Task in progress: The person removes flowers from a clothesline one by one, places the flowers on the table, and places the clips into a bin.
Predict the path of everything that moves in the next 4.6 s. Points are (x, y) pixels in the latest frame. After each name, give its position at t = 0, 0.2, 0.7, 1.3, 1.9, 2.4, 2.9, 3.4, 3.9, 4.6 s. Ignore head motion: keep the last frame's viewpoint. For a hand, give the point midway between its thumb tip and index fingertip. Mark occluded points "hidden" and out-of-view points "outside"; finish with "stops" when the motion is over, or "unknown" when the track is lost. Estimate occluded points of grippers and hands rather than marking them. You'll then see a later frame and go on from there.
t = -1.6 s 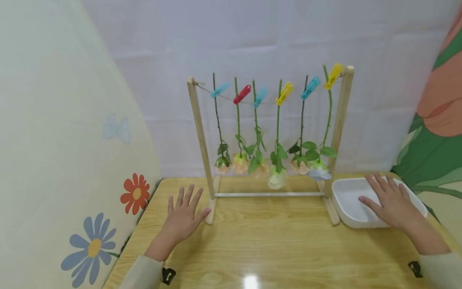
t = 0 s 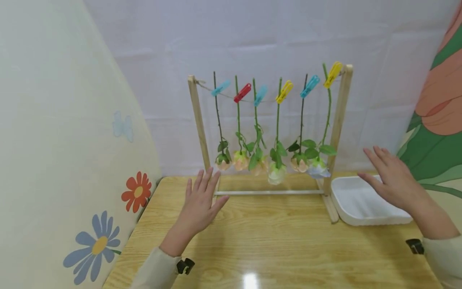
left hand: (209, 183) (212, 180) (218, 173) (225, 165) (236, 158) (245, 152) (255, 145) (266, 139) (280, 131) (294, 123)
right hand: (345, 160) (346, 154) (348, 142) (350, 131) (351, 118) (352, 107) (352, 97) (351, 84) (346, 74) (335, 66)

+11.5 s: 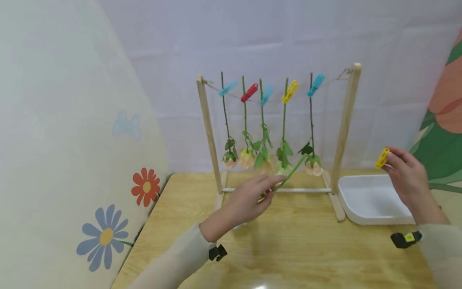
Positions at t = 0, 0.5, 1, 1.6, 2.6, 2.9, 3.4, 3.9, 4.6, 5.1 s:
pale blue rose with green stem: (254, 204) (236, 203) (223, 205) (209, 205) (194, 208) (192, 208) (186, 207) (183, 210) (188, 207) (186, 207)
yellow clothespin: (383, 158) (381, 165) (379, 172) (373, 175) (382, 187) (383, 189) (382, 190) (386, 194) (380, 207) (380, 207)
left hand: (265, 185) (254, 199) (242, 204) (228, 204) (212, 206) (210, 208) (204, 207) (203, 208) (203, 207) (209, 205)

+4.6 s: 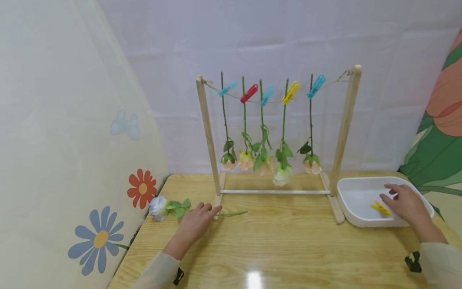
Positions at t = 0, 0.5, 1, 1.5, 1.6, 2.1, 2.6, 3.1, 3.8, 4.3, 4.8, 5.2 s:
left hand: (201, 209) (207, 207) (215, 201) (221, 194) (222, 192) (228, 186) (234, 177) (243, 172) (249, 159) (258, 151) (267, 144) (275, 139)
right hand: (366, 191) (364, 187) (355, 177) (348, 163) (346, 160) (346, 149) (343, 138) (341, 127) (332, 114) (325, 104) (321, 96) (318, 89)

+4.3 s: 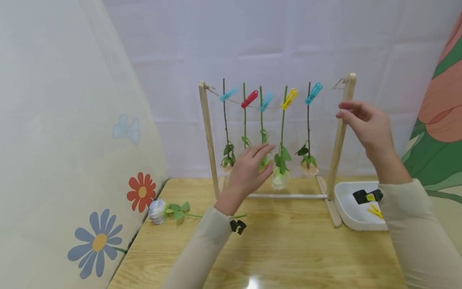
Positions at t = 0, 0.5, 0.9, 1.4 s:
left hand: (257, 154) (266, 148) (274, 143) unknown
right hand: (322, 110) (318, 101) (315, 95) unknown

